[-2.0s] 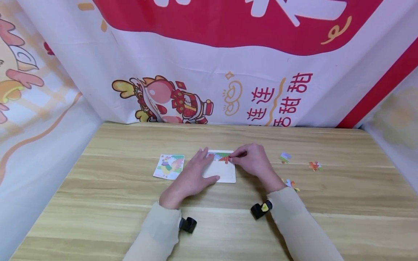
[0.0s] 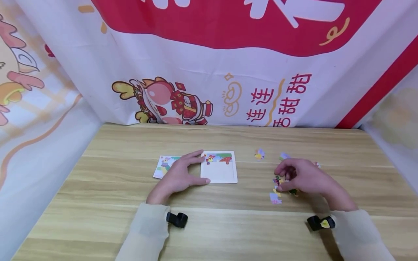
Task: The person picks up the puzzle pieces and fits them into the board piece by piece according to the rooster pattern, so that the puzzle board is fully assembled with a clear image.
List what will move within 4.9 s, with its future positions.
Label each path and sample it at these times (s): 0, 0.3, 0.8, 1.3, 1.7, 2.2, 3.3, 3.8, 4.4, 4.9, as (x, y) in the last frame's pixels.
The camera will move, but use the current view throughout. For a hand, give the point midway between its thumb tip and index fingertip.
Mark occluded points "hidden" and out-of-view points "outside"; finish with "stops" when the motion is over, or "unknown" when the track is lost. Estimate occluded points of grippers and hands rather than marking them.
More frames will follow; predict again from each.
purple, yellow and green puzzle piece: (280, 181) (280, 181) (280, 180) (280, 179) (281, 179) (281, 178) (231, 167) (214, 166) (210, 165) (209, 165)
right hand: (271, 180) (272, 181) (272, 180) (273, 179) (274, 180) (273, 178) (231, 162) (214, 163) (210, 164) (210, 164)

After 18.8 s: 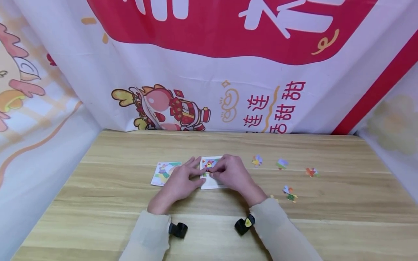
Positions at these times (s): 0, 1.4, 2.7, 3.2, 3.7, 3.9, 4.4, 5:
right hand: (207, 173) (256, 166) (283, 185) (282, 192) (283, 192) (283, 192) (283, 190) (280, 184)

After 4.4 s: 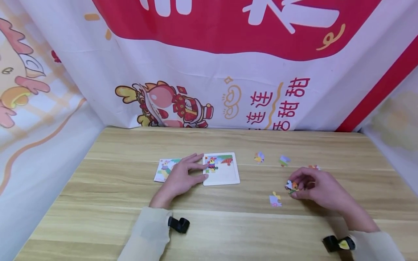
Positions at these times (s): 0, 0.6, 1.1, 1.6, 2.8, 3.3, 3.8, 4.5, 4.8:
green, orange and blue puzzle piece: (292, 188) (288, 187) (262, 177) (229, 170) (218, 167) stops
right hand: (286, 187) (283, 181) (258, 171) (229, 162) (216, 163) stops

